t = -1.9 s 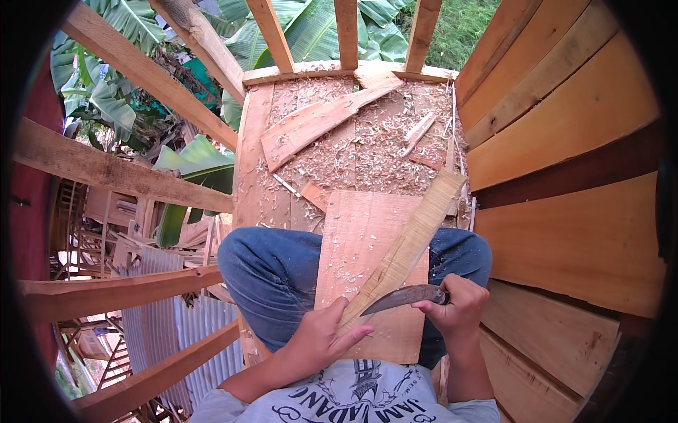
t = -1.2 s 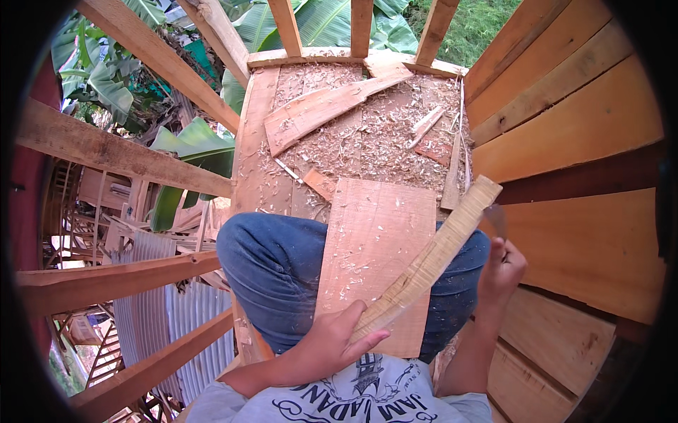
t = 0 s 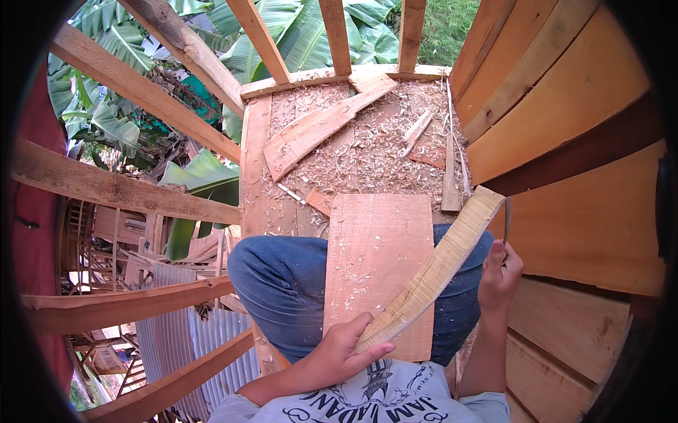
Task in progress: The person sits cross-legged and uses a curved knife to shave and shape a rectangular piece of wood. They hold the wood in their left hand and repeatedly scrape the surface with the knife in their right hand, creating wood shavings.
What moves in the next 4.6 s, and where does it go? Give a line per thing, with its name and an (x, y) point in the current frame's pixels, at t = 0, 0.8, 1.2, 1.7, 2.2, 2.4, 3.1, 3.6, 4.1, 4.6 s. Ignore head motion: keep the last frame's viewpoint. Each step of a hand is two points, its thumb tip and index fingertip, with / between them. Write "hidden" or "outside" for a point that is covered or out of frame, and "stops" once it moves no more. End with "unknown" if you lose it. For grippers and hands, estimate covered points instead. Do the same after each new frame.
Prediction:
long pale wooden slat: (432, 278) (421, 269) (411, 261) (428, 287) (430, 283) (430, 284) (430, 294) (394, 263) (412, 270) (414, 275)
curved knife: (506, 225) (491, 227) (406, 304) (501, 240) (480, 251) (412, 316) (489, 255) (473, 243) (455, 254) (414, 300)
left hand: (393, 345)/(380, 333) (381, 343)/(369, 334) (375, 340)/(359, 329) (384, 352)/(366, 346) (382, 350)/(369, 339) (386, 351)/(370, 342) (386, 354)/(369, 346) (376, 327)/(373, 323) (389, 337)/(379, 315) (389, 343)/(377, 323)
right hand: (497, 239)/(490, 261) (483, 245)/(495, 265) (420, 301)/(457, 300) (496, 258)/(507, 272) (466, 277)/(495, 285) (423, 321)/(465, 316) (486, 267)/(500, 272) (475, 263)/(469, 284) (453, 271)/(481, 278) (438, 292)/(464, 290)

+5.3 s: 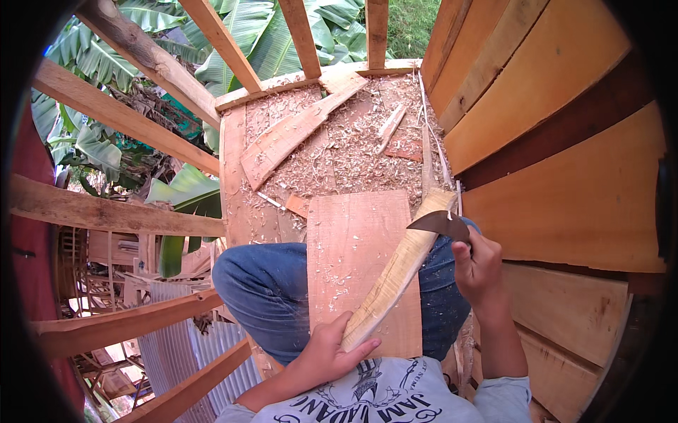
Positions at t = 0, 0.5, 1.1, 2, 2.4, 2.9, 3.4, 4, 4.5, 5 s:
long pale wooden slat: (398, 275) (389, 268) (385, 269) (367, 268) (368, 260) (371, 260) (372, 266) (367, 269) (379, 272) (376, 270)
curved knife: (444, 223) (470, 206) (393, 289) (361, 295) (388, 262) (385, 264) (360, 308) (392, 248) (374, 307) (374, 295)
left hand: (377, 343)/(364, 326) (372, 341)/(364, 326) (357, 338)/(351, 333) (351, 330)/(339, 335) (354, 326)/(343, 329) (357, 332)/(344, 332) (359, 338)/(351, 329) (359, 341)/(340, 335) (364, 348)/(353, 336) (361, 348)/(357, 335)
right hand: (441, 247)/(458, 251) (467, 233)/(463, 251) (397, 293)/(433, 279) (369, 304)/(403, 295) (387, 281)/(417, 275) (387, 274)/(410, 274) (371, 309)/(401, 299) (399, 257)/(413, 264) (387, 304)/(420, 293) (380, 304)/(410, 297)

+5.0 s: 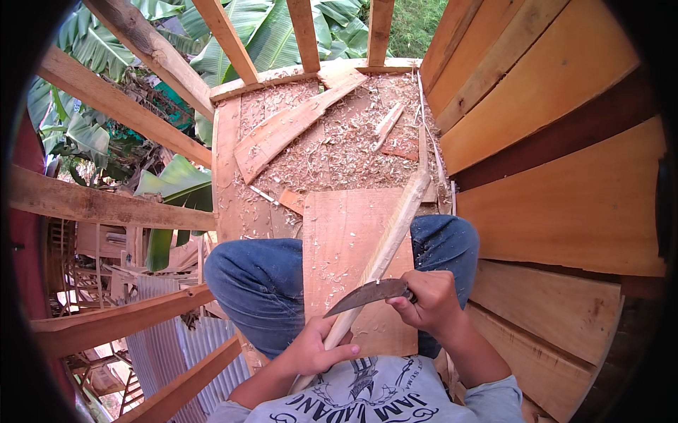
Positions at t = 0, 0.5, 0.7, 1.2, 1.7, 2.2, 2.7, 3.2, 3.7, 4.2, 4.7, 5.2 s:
long pale wooden slat: (376, 266) (375, 266) (376, 261) (375, 261) (369, 263) (375, 258) (373, 264) (383, 269) (389, 259) (384, 257) (377, 263) (361, 264)
curved knife: (374, 292) (363, 313) (384, 275) (383, 273) (355, 310) (385, 264) (349, 318) (414, 247) (401, 266) (394, 265) (389, 261) (374, 258)
left hand: (360, 345)/(356, 333) (365, 343)/(349, 336) (364, 340)/(351, 333) (361, 341)/(355, 328) (358, 339)/(354, 327) (364, 336)/(343, 330) (364, 339)/(346, 330) (364, 350)/(356, 335) (368, 347)/(368, 321) (369, 341)/(358, 329) (367, 338)/(353, 329) (344, 339)/(333, 330)
right hand: (381, 301)/(410, 295) (385, 303)/(412, 291) (388, 287)/(416, 285) (384, 287)/(406, 285) (369, 308)/(388, 298) (385, 275)/(404, 277) (372, 303)/(395, 296) (400, 279)/(416, 275) (409, 273)/(435, 271) (401, 270)/(419, 268) (389, 275)/(397, 275) (394, 299)/(385, 289)

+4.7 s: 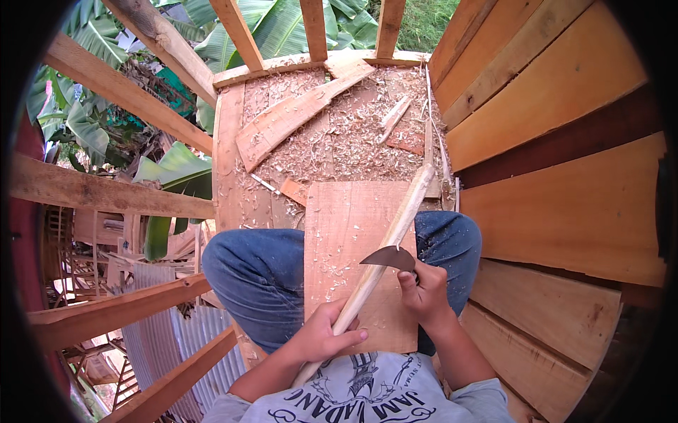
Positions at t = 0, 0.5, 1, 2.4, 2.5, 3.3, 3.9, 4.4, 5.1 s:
long pale wooden slat: (381, 258) (365, 259) (369, 258) (374, 255) (380, 259) stops
curved knife: (393, 257) (378, 253) (387, 254) (394, 262) (407, 256) (374, 269) (362, 298) (383, 270) (450, 190)
left hand: (368, 334)/(354, 325) (346, 336)/(334, 326) (351, 342)/(336, 328) (361, 337)/(338, 329) (359, 340)/(350, 330) (364, 338)/(348, 325) (363, 345)/(348, 332) (361, 339)/(357, 322) (366, 344)/(367, 323)
right hand: (393, 271)/(400, 271) (397, 295)/(389, 285) (409, 300)/(397, 295) (413, 287)/(420, 278) (417, 282)/(427, 274) (388, 285)/(411, 284) (390, 291)/(418, 291) (394, 283)/(420, 286) (439, 224)/(449, 242)

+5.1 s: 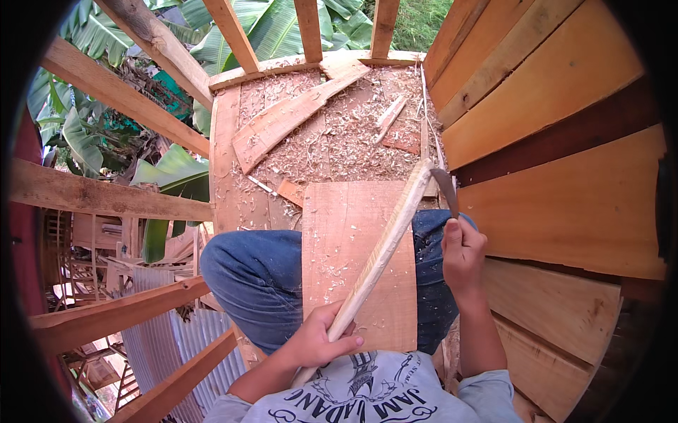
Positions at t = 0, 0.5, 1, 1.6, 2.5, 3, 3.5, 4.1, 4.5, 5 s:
long pale wooden slat: (379, 258) (385, 254) (380, 257) (378, 250) (368, 251) (367, 249) (371, 252) stops
curved knife: (447, 190) (391, 269) (377, 281) (388, 255) (384, 262) (385, 252) (379, 269) (392, 261) (400, 251) (395, 251)
left hand: (366, 345)/(366, 323) (367, 342)/(359, 322) (366, 338)/(356, 323) (368, 333)/(359, 316) (360, 335)/(348, 320) (360, 337)/(333, 326) (360, 340)/(346, 328) (363, 341)/(349, 327) (365, 341)/(340, 329) (364, 339)/(345, 326)
right hand: (437, 224)/(447, 242) (405, 275)/(441, 273) (401, 275)/(436, 278) (395, 272)/(430, 270) (392, 272)/(428, 277) (419, 300)/(417, 284) (409, 314)/(408, 299) (424, 308)/(415, 306) (412, 306)/(417, 284) (422, 301)/(416, 288)

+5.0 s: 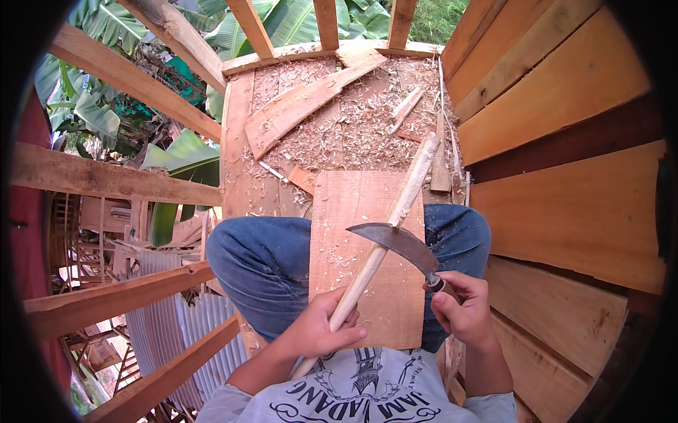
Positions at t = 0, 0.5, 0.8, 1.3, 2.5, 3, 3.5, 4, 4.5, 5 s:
curved knife: (406, 244) (427, 233) (405, 249) (385, 271) (405, 243) (388, 267) (418, 243) (415, 242) (417, 237) (416, 229)
right hand: (431, 297)/(424, 284) (430, 296)/(434, 276) (425, 307)/(420, 295) (412, 321)/(412, 302) (427, 289)/(428, 280) (414, 316)/(411, 302) (445, 299)/(437, 290) (436, 294)/(428, 293) (423, 285)/(437, 278) (445, 247)/(460, 258)

